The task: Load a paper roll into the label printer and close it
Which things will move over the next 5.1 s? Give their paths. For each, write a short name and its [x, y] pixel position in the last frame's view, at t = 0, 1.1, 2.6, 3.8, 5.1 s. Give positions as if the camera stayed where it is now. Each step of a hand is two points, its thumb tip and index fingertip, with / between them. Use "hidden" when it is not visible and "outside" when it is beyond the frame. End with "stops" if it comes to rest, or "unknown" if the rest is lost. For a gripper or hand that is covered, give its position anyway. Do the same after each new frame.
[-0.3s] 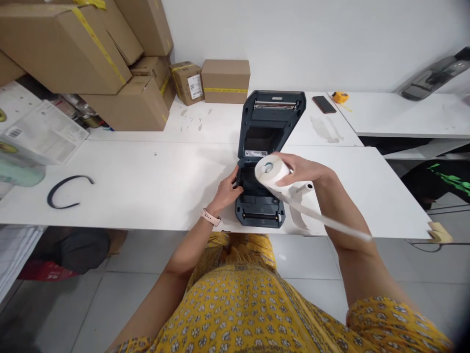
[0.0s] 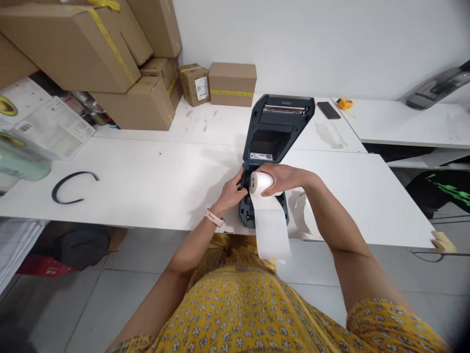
dark gray label printer: [266, 167] [268, 176] [268, 190] [268, 188] [270, 181]
left hand: [245, 190]/[242, 166] [247, 185]/[239, 173] [262, 209]/[261, 211] [245, 216]/[242, 232] [241, 188]/[239, 174]
right hand: [262, 195]/[255, 178] [316, 143]/[294, 137] [283, 214]/[294, 193] [278, 212]/[266, 207] [299, 175]/[327, 132]

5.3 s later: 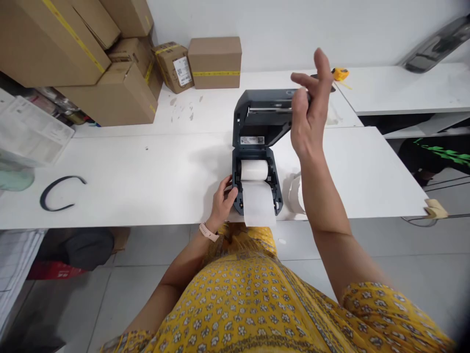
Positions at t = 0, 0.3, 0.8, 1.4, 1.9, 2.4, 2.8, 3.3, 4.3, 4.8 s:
large white label roll: [254, 171] [254, 171] [254, 171] [255, 171] [301, 153] [288, 157] stops
small white paper roll: [297, 180] [297, 180] [297, 180] [297, 180] [297, 180] [297, 180] [305, 174] [262, 171] [252, 168] [255, 174]
left hand: [237, 186]/[233, 175] [237, 181]/[234, 171] [237, 177]/[233, 163] [237, 177]/[240, 164] [237, 178]/[241, 166] [237, 178]/[240, 166] [236, 177]/[240, 165] [237, 177]/[240, 164] [237, 175]/[235, 164] [253, 186]/[251, 188]
right hand: [299, 94]/[318, 47] [304, 53]/[281, 61] [266, 142]/[262, 130] [257, 183]/[246, 162] [302, 162]/[297, 138] [288, 160]/[286, 144] [302, 183]/[298, 170] [268, 180]/[264, 169] [255, 176]/[246, 166] unknown

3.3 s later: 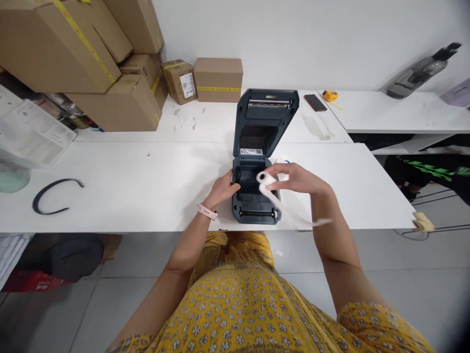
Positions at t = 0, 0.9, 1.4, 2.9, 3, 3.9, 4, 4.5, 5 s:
dark gray label printer: [257, 160] [257, 160] [257, 159] [258, 185] [258, 185] [262, 184] [264, 185] [266, 186] [261, 188]
small white paper roll: [265, 180] [254, 177] [258, 183] hidden hidden hidden hidden hidden hidden
left hand: [238, 186]/[241, 173] [238, 183]/[236, 173] [253, 194]/[251, 197] [258, 243]/[254, 221] [256, 240]/[253, 215] unknown
right hand: [268, 189]/[264, 179] [254, 185]/[246, 175] unknown

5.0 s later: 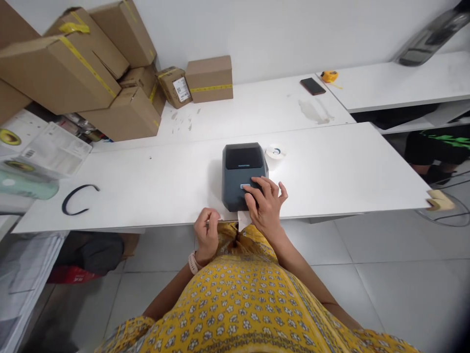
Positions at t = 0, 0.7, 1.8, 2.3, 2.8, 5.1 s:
dark gray label printer: [245, 176] [242, 172] [245, 154] stops
large white label roll: [274, 158] [274, 158] [274, 158] [274, 158] [274, 158] [243, 171]
small white paper roll: hidden hidden [239, 173] [244, 173] [269, 161] [265, 168]
left hand: [216, 212]/[219, 220] [228, 206]/[218, 185] [234, 175]/[225, 156] [227, 177]/[222, 155] [230, 176]/[226, 157] [229, 176]/[227, 158]
right hand: [248, 193]/[243, 189] [258, 203]/[262, 180] [239, 167]/[241, 172] [244, 175]/[240, 176] [279, 169]/[268, 162] [240, 181]/[236, 166]

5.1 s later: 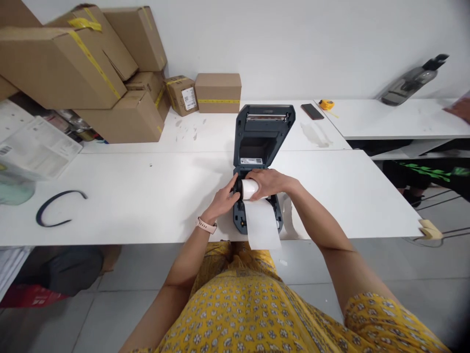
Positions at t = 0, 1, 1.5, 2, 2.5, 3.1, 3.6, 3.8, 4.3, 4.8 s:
dark gray label printer: [257, 170] [262, 195] [259, 195] [259, 195] [260, 196] [259, 195] [259, 195] [259, 194] [261, 195] [259, 177]
left hand: [239, 193]/[237, 174] [224, 194]/[218, 182] [292, 210]/[294, 177] [290, 208]/[290, 181] [256, 242]/[253, 261] [249, 235]/[248, 254] [242, 220]/[237, 198] [240, 223]/[235, 200] [241, 220]/[236, 194] [238, 195]/[233, 184]
right hand: [251, 200]/[246, 183] [289, 202]/[273, 197] [275, 215]/[280, 196] [275, 217]/[276, 201] [281, 229]/[279, 208] [269, 223]/[262, 210] [270, 222]/[265, 207] [286, 225]/[286, 202] [294, 224]/[290, 195] [300, 141]/[308, 106]

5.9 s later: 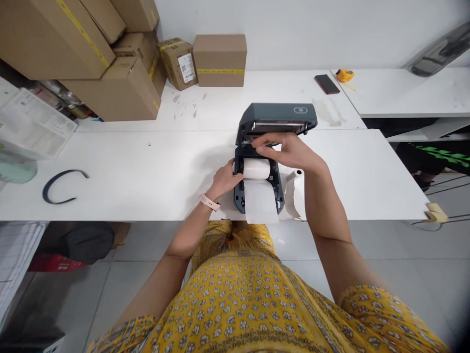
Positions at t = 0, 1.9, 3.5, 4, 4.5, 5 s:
dark gray label printer: [260, 157] [261, 148] stops
large white label roll: [256, 169] hidden [290, 145] stops
small white paper roll: [297, 176] [297, 176] [299, 173] [260, 174] [257, 177] [257, 178]
left hand: [239, 175]/[238, 160] [237, 175]/[240, 162] [238, 176]/[242, 163] [241, 175]/[240, 161] [249, 172]/[243, 156] [241, 151]/[231, 134]

